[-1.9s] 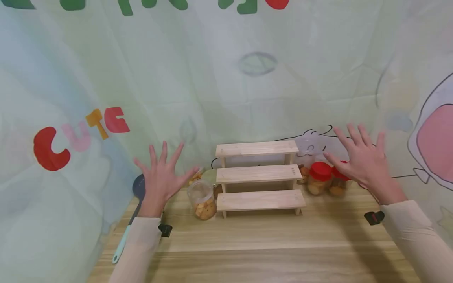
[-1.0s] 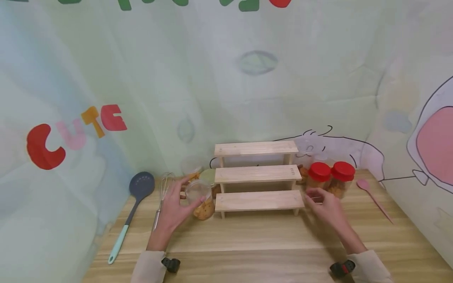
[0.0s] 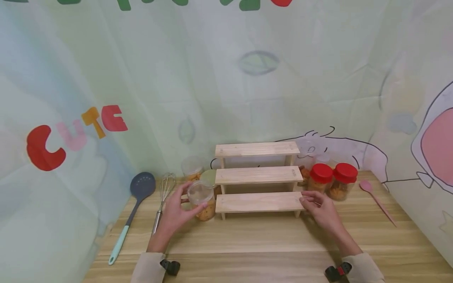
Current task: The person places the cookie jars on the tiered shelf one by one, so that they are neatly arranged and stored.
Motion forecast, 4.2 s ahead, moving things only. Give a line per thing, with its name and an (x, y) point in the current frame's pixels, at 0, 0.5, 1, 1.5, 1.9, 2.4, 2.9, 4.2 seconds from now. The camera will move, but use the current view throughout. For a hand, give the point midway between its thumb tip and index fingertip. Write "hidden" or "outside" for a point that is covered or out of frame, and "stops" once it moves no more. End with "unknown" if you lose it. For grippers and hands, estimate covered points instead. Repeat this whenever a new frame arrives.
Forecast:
large clear cookie jar: (202, 201) (200, 195) (217, 179) (249, 154) (261, 142) (274, 135) (276, 134) (279, 134)
left hand: (192, 192) (190, 186) (206, 167) (239, 141) (251, 129) (263, 130) (264, 138) (214, 161)

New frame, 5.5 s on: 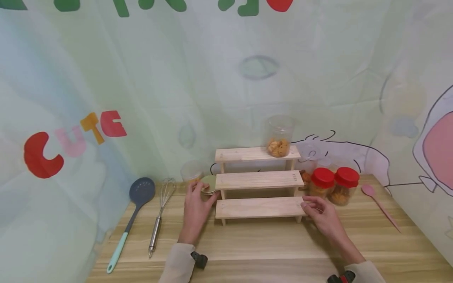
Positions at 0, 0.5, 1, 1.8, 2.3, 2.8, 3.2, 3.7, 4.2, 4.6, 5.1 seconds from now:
gold-lidded glass cookie jar: (210, 189) (203, 194) (200, 197) (191, 179) (215, 152) (237, 144) (247, 142) (252, 143) stops
left hand: (206, 189) (198, 196) (193, 192) (185, 175) (208, 149) (230, 140) (238, 138) (242, 143) (243, 143) (243, 144) (215, 154)

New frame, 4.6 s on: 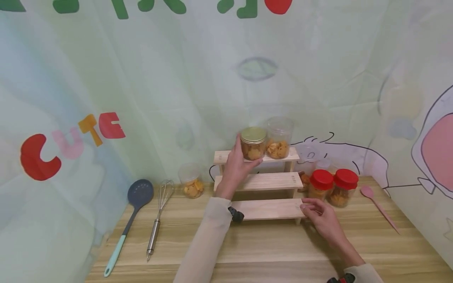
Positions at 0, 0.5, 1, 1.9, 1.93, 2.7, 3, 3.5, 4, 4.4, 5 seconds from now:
medium clear cookie jar: (192, 182) (192, 182) (192, 182) (190, 181) (190, 181) (191, 181) (189, 176) (193, 161) (210, 148) (224, 144) (228, 142)
left hand: (242, 146) (214, 156) (186, 168) (184, 183) (184, 183) (184, 182) (183, 177) (187, 164) (202, 151) (217, 145) (220, 144)

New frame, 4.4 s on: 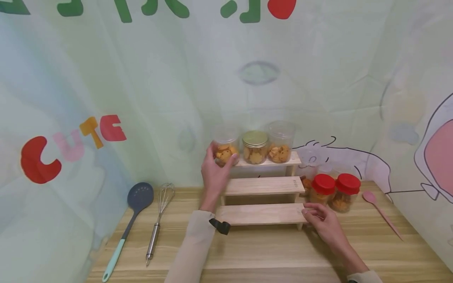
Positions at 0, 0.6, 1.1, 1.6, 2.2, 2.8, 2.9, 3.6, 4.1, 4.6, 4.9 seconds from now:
red-lidded cookie jar: (345, 193) (345, 193) (345, 193) (345, 193) (345, 193) (345, 193) (345, 193) (344, 193) (351, 187) (349, 169) (315, 170)
left hand: (218, 148) (222, 148) (221, 149) (204, 161) (204, 193) (212, 203) stops
right hand: (293, 206) (292, 207) (292, 207) (292, 206) (296, 207) (334, 208) (337, 204) (330, 194) (340, 188) (337, 173) (304, 174)

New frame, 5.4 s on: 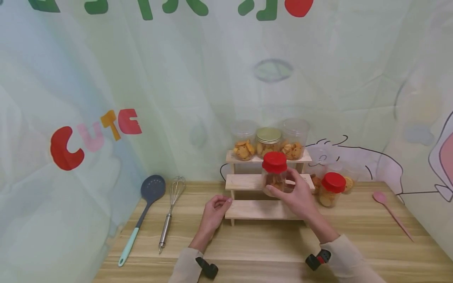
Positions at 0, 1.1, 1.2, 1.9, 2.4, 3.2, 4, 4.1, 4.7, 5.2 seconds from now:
red-lidded cookie jar: (274, 174) (255, 166) stops
small clear cookie jar: (348, 178) (348, 178) (348, 178) (348, 178) (350, 177) (353, 175) (340, 159) (335, 160) (298, 169) (280, 169)
right hand: (265, 177) (260, 173) (266, 172) (347, 161) (344, 165) (346, 164) (334, 151) (328, 152) (290, 162) (272, 161)

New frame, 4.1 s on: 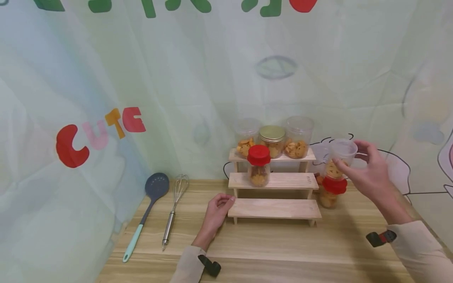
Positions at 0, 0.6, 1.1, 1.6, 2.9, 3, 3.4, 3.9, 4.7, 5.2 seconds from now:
small clear cookie jar: (340, 160) (301, 168) (283, 168) (277, 165) stops
red-lidded cookie jar: (332, 191) (332, 191) (332, 191) (332, 191) (332, 191) (334, 190) (333, 190) (333, 190) (334, 186) (334, 177)
right hand: (333, 151) (293, 161) (275, 160) (269, 157) (328, 177) (327, 179) (322, 182) (320, 184) (322, 180) (323, 170)

